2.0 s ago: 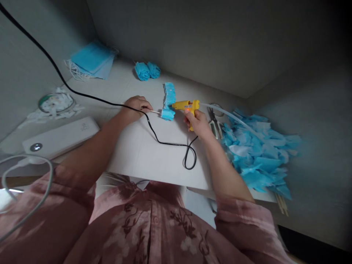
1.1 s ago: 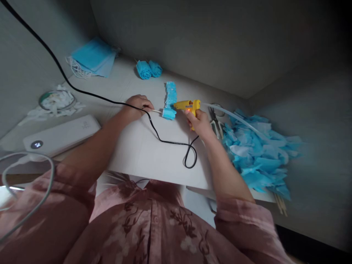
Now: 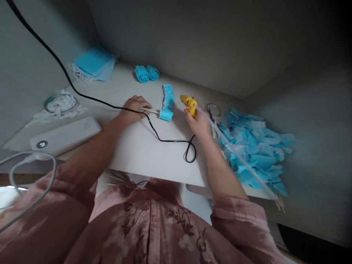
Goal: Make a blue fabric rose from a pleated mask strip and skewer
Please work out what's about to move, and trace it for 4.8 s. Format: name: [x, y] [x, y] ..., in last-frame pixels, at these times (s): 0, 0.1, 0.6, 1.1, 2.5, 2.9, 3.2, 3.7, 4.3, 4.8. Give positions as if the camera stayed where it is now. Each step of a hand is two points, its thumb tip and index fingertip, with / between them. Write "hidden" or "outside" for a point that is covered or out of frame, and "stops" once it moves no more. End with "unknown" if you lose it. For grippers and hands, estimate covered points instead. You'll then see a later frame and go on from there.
yellow hot glue gun: [190, 103] [190, 103] [191, 101] [186, 101] hidden [179, 109] [183, 106] [183, 104] [173, 93] [175, 96]
long translucent glue stick: [228, 145] [211, 153] [189, 151] [183, 154] [220, 160] [230, 165] [236, 148] [235, 127] [253, 119] [265, 110]
left hand: [150, 111]/[151, 109] [150, 111]/[151, 103] [135, 127]/[137, 113] [193, 132]/[191, 140] [209, 121]/[207, 132] [208, 121]/[213, 129] [208, 128]/[208, 135] [188, 126]/[182, 115] [180, 114]/[176, 109] [181, 117]/[179, 112]

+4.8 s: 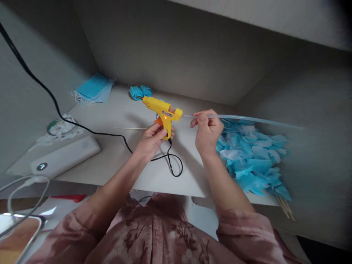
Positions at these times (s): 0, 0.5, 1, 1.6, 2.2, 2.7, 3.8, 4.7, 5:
yellow hot glue gun: [163, 111] [164, 113] [162, 112] [204, 99] [183, 115] [180, 115] [181, 116] stops
long translucent glue stick: [239, 118] [240, 119] [211, 138] [259, 129] [237, 138] [227, 128] [214, 133] [214, 135] [215, 135]
left hand: [170, 130]/[168, 125] [170, 132]/[168, 128] [169, 129]/[168, 124] [119, 147]/[123, 149] [144, 131]/[147, 122] [143, 128]/[145, 127] [145, 125]/[147, 128] [143, 126]/[145, 129] [141, 128]/[146, 126]
right hand: [201, 111]/[194, 120] [198, 112]/[193, 117] [172, 125]/[167, 115] [205, 106]/[197, 105] [179, 118]/[177, 124] [173, 118]/[175, 122] [177, 120]/[174, 124] stops

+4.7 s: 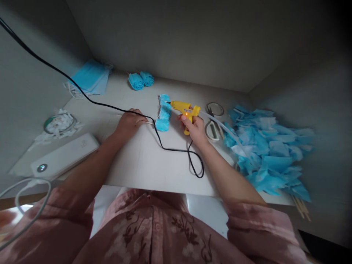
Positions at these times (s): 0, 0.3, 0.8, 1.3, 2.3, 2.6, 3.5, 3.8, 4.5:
yellow hot glue gun: [186, 110] [187, 110] [185, 111] [183, 114] [180, 115] [180, 115] [183, 114] [182, 115] [187, 112]
long translucent glue stick: [227, 130] [227, 131] [232, 140] [233, 123] [231, 123] [231, 122] [242, 120] [242, 120] [234, 118]
right hand: [182, 115]/[178, 119] [182, 115]/[178, 118] [179, 116]/[181, 124] [178, 117]/[181, 126] [175, 118]/[180, 129] [174, 118]/[180, 129] [177, 118]/[184, 129] [177, 119]/[184, 129] [181, 114]/[184, 124]

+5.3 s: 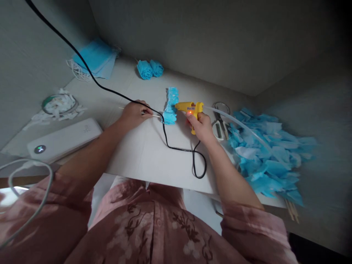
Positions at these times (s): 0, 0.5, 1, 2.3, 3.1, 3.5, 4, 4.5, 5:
yellow hot glue gun: [191, 109] [190, 108] [193, 108] [191, 106] [189, 106] [190, 106] [192, 107] [192, 108] [202, 104]
long translucent glue stick: [246, 129] [246, 129] [258, 132] [251, 134] [249, 133] [252, 133] [255, 133] [259, 133] [260, 137]
right hand: [186, 111]/[187, 123] [185, 111]/[187, 122] [187, 111]/[191, 123] [186, 108]/[187, 120] [184, 107]/[186, 120] [185, 108]/[188, 119] [186, 109]/[190, 120] [187, 112]/[191, 120] [196, 105]/[192, 115]

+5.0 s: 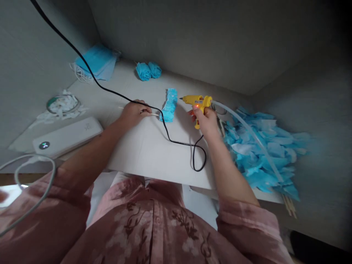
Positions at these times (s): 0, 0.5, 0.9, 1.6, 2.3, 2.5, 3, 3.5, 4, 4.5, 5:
yellow hot glue gun: [199, 103] [199, 102] [201, 103] [200, 103] [202, 103] [203, 102] [203, 102] [200, 102] [196, 104] [189, 109] [189, 111]
blue pleated mask strip on a skewer: [169, 110] [169, 108] [170, 108] [170, 108] [169, 106] [169, 105] [168, 112] [168, 115] [164, 118] stops
long translucent glue stick: [253, 133] [252, 132] [251, 135] [246, 133] [248, 134] [248, 133] [249, 133] [247, 128] [242, 124] [234, 119] [241, 117]
left hand: [150, 113]/[151, 115] [151, 109]/[152, 112] [154, 107]/[155, 110] [153, 109]/[154, 111] [153, 107]/[155, 111] [152, 105]/[153, 110] [153, 109]/[153, 113] [152, 111]/[151, 116] [148, 111]/[148, 116] stops
right hand: [193, 104]/[190, 114] [194, 102]/[191, 113] [195, 102]/[191, 113] [195, 104]/[190, 114] [198, 103]/[191, 114] [199, 102]/[192, 113] [198, 102]/[192, 113] [197, 102]/[189, 113] [193, 104]/[186, 115] [185, 111]/[182, 122] [185, 114]/[186, 125]

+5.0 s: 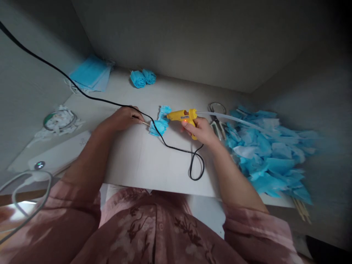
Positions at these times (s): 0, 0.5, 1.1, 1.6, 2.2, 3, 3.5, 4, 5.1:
long translucent glue stick: [239, 121] [237, 123] [236, 122] [243, 120] [246, 120] [240, 124] [237, 125] [234, 126] [253, 125]

